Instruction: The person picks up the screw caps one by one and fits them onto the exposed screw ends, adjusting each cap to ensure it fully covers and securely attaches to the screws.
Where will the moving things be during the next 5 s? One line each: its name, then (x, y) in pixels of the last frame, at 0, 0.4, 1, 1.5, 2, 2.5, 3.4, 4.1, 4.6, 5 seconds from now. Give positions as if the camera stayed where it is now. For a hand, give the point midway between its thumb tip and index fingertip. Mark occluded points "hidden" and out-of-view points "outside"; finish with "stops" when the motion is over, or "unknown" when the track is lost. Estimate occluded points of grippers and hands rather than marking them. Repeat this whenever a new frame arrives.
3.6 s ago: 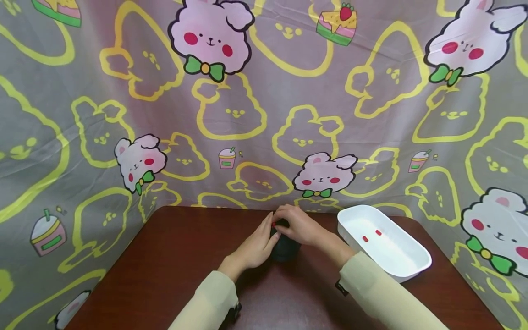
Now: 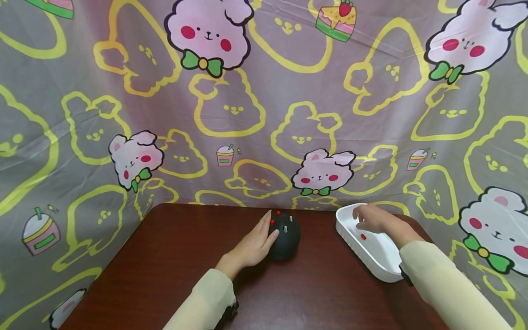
red screw cap: (363, 237) (363, 237) (363, 237) (362, 239) (362, 235) (360, 230) (354, 215) (342, 210) (328, 206) (319, 204)
right hand: (356, 225) (360, 230) (363, 234) (362, 236) (362, 232) (363, 226) (356, 214) (341, 209) (328, 208) (319, 206)

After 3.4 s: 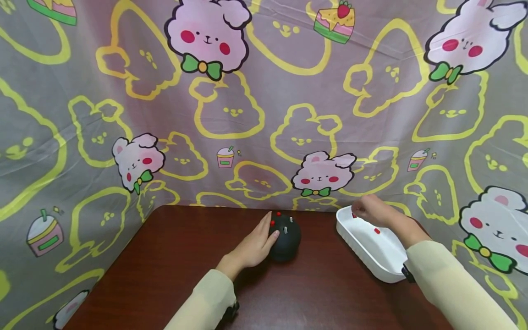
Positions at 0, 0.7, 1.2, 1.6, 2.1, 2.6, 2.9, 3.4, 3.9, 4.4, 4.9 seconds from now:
red screw cap: (354, 215) (341, 210) (328, 207) (319, 205) (309, 208) (299, 211) (294, 213) (291, 216) stops
right hand: (356, 215) (341, 210) (328, 208) (319, 207) (308, 209) (297, 213) (293, 214) (291, 217) (289, 222) (292, 223) (302, 221)

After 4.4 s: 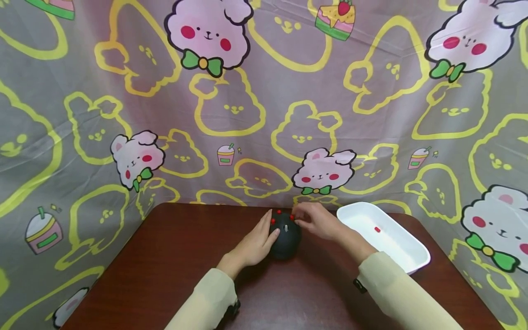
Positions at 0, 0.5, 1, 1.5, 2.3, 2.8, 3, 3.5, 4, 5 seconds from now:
right hand: (292, 221) (303, 219) (320, 215) (339, 214) (359, 217) (363, 220) (367, 223) (372, 226) (378, 231) (377, 236)

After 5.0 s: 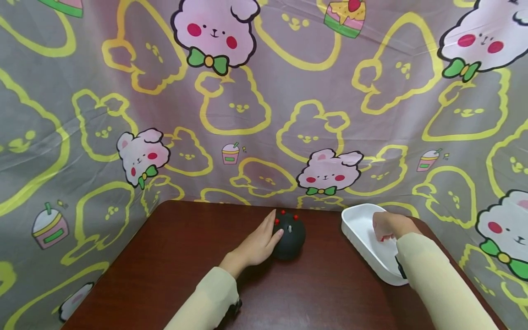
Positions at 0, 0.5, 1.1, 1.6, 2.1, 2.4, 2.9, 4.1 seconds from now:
red screw cap: (384, 238) (377, 237) (370, 231) (364, 226) (361, 216) (353, 214) (341, 213) (310, 217)
right hand: (383, 239) (377, 235) (372, 229) (367, 225) (361, 215) (355, 213) (341, 214) (307, 220)

